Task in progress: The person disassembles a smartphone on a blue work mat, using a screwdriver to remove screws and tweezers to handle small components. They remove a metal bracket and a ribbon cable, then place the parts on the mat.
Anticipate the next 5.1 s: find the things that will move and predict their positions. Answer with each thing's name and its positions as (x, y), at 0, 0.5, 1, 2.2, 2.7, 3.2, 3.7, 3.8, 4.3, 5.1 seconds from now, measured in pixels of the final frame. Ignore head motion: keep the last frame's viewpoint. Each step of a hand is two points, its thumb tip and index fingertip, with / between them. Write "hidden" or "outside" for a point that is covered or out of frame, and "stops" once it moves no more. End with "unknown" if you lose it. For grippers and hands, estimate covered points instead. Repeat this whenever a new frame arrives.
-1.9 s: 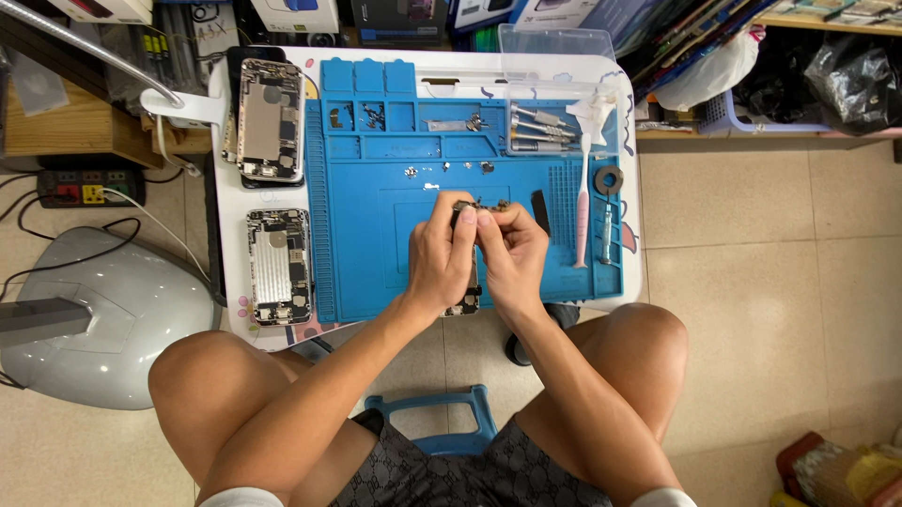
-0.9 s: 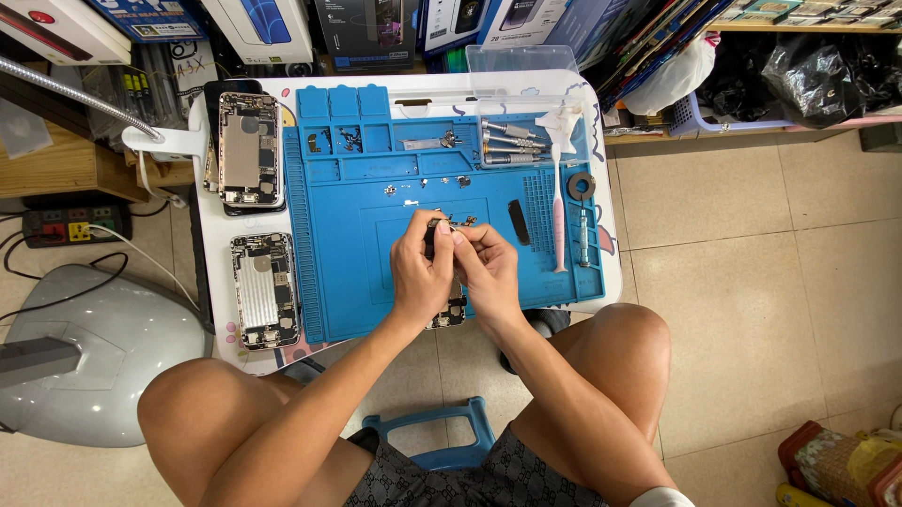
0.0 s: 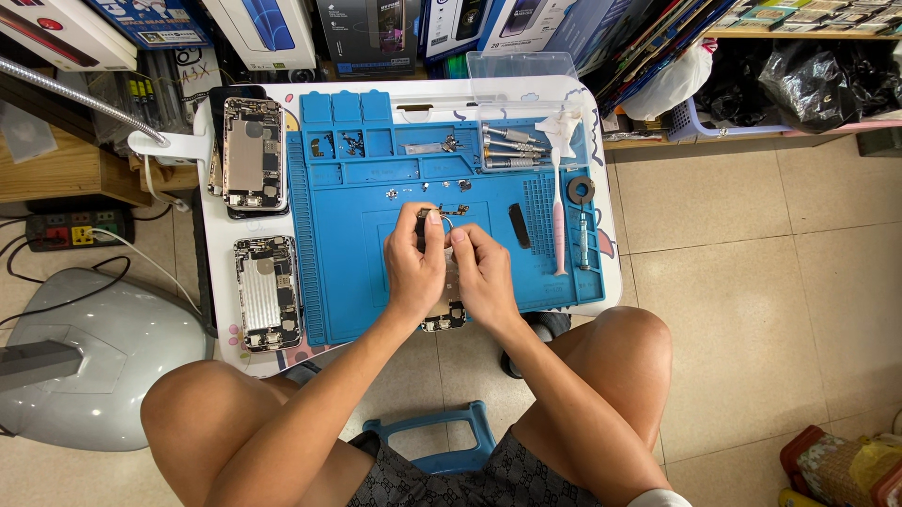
phone logic board: (424, 228) (414, 216) (404, 236) (371, 225) (369, 236) (418, 232) (452, 240) (451, 242) (386, 218) (375, 232)
curved black tweezers: (454, 237) (499, 223) (511, 224) (535, 204) (512, 208) (515, 215) (519, 226) (518, 226) (509, 213) (452, 226)
left hand: (430, 215)/(443, 222) (429, 216)/(436, 213) (420, 234)/(426, 225) (372, 225)/(389, 228) (373, 236)/(389, 240) (420, 234)/(433, 233) (451, 244)/(469, 245) (449, 245)/(468, 246) (413, 227)/(401, 215) (398, 235)/(388, 228)
right hand: (460, 233)/(442, 251) (503, 223)/(479, 239) (521, 222)/(495, 235) (529, 194)/(528, 195) (508, 212)/(512, 205) (508, 220)/(513, 207) (508, 224)/(509, 214) (509, 227)/(514, 213) (505, 216)/(503, 213) (448, 222)/(451, 219)

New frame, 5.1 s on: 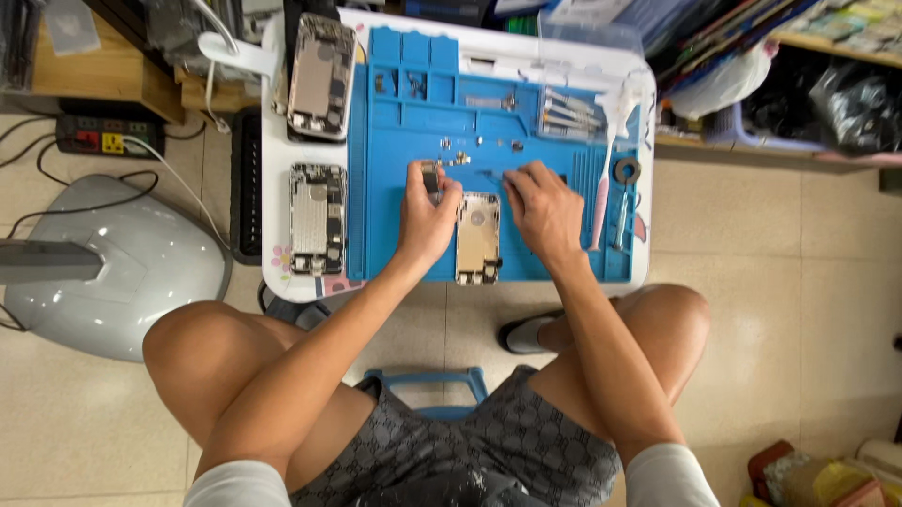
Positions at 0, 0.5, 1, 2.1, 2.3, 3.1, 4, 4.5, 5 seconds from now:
phone logic board: (431, 179) (428, 182) (438, 184) (465, 196) (472, 203) (477, 204) (484, 214) stops
curved black tweezers: (507, 186) (522, 184) (507, 203) (552, 212) (553, 220) (560, 223) (559, 217) stops
left hand: (454, 186)/(444, 178) (464, 192)/(442, 177) (482, 192)/(450, 177) (492, 216)/(478, 191) (499, 226)/(488, 199) (503, 227)/(494, 201) (498, 217)/(509, 228) (496, 217)/(504, 222) (496, 219)/(503, 223)
right hand: (505, 181)/(508, 179) (513, 181)/(507, 179) (505, 199)/(496, 194) (543, 208)/(534, 206) (541, 214)/(530, 216) (552, 215)/(542, 219) (549, 210)/(536, 212) stops

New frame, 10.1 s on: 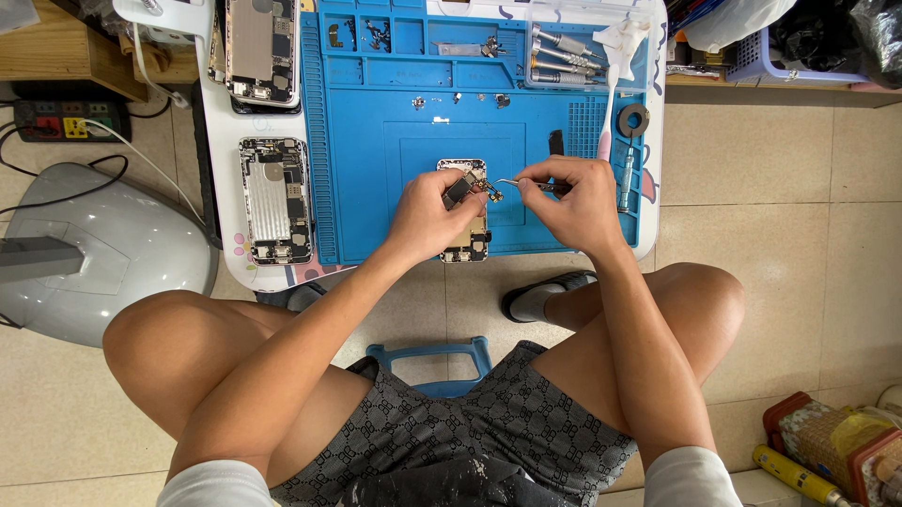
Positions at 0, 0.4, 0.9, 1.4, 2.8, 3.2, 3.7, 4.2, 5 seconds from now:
curved black tweezers: (540, 184) (540, 184) (540, 184) (540, 186) (547, 161) (533, 172) (525, 175) (525, 174) (533, 173)
left hand: (482, 197)/(482, 203) (481, 198)/(481, 200) (482, 199)/(482, 203) (482, 199)/(482, 202) (478, 176)/(476, 202) (476, 175)/(477, 202) (476, 182)/(477, 204) (478, 173)/(479, 199) (477, 170)/(482, 190)
right hand: (527, 176)/(514, 181) (525, 176)/(512, 181) (525, 176)/(512, 181) (524, 176)/(511, 180) (533, 162)/(525, 157) (500, 180)/(497, 185) (499, 183)/(495, 190) (501, 177)/(498, 186) (502, 176)/(498, 179)

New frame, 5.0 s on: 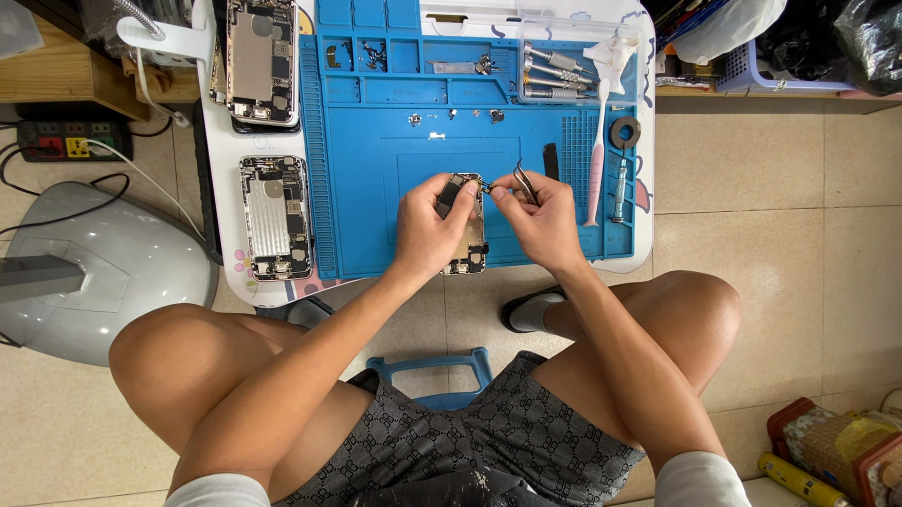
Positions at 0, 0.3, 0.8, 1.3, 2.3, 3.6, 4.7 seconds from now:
phone logic board: (451, 193) (460, 197) (460, 198) (456, 198) (459, 193) (456, 197) (461, 209)
left hand: (472, 184)/(477, 204) (482, 187)/(487, 204) (483, 193)/(485, 209) (481, 187)/(482, 204) (487, 191)/(488, 197) (488, 190)/(490, 186) (490, 207)/(494, 201)

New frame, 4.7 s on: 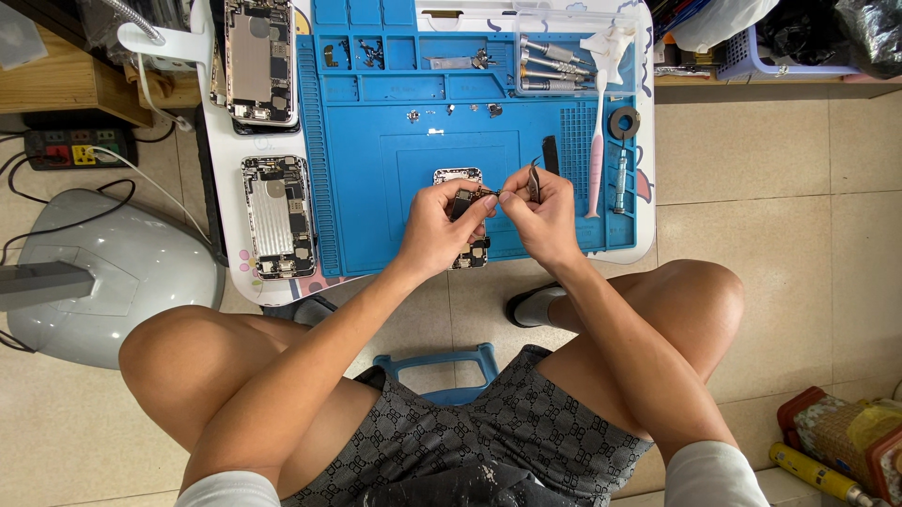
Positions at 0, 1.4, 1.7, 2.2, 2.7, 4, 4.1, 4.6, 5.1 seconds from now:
phone logic board: (462, 204) (458, 201) (455, 199) (456, 200) (451, 193) (467, 193) (467, 195) (471, 179) (477, 175)
curved black tweezers: (534, 184) (527, 187) (532, 183) (528, 186) (532, 184) (553, 170) stops
left hand: (491, 201)/(495, 196) (488, 196)/(492, 188) (490, 196)/(490, 187) (491, 197)/(489, 187) (487, 190)/(485, 181) (496, 166)/(496, 159) (493, 166)/(494, 158) (494, 175)/(485, 138) (486, 169)/(491, 170)
right hand: (502, 193)/(500, 197) (505, 183)/(500, 199) (506, 181)/(501, 197) (503, 182)/(499, 196) (500, 184)/(488, 188) (530, 192)/(530, 184) (506, 211)/(498, 206) (490, 216)/(488, 212) (495, 213)/(495, 208)

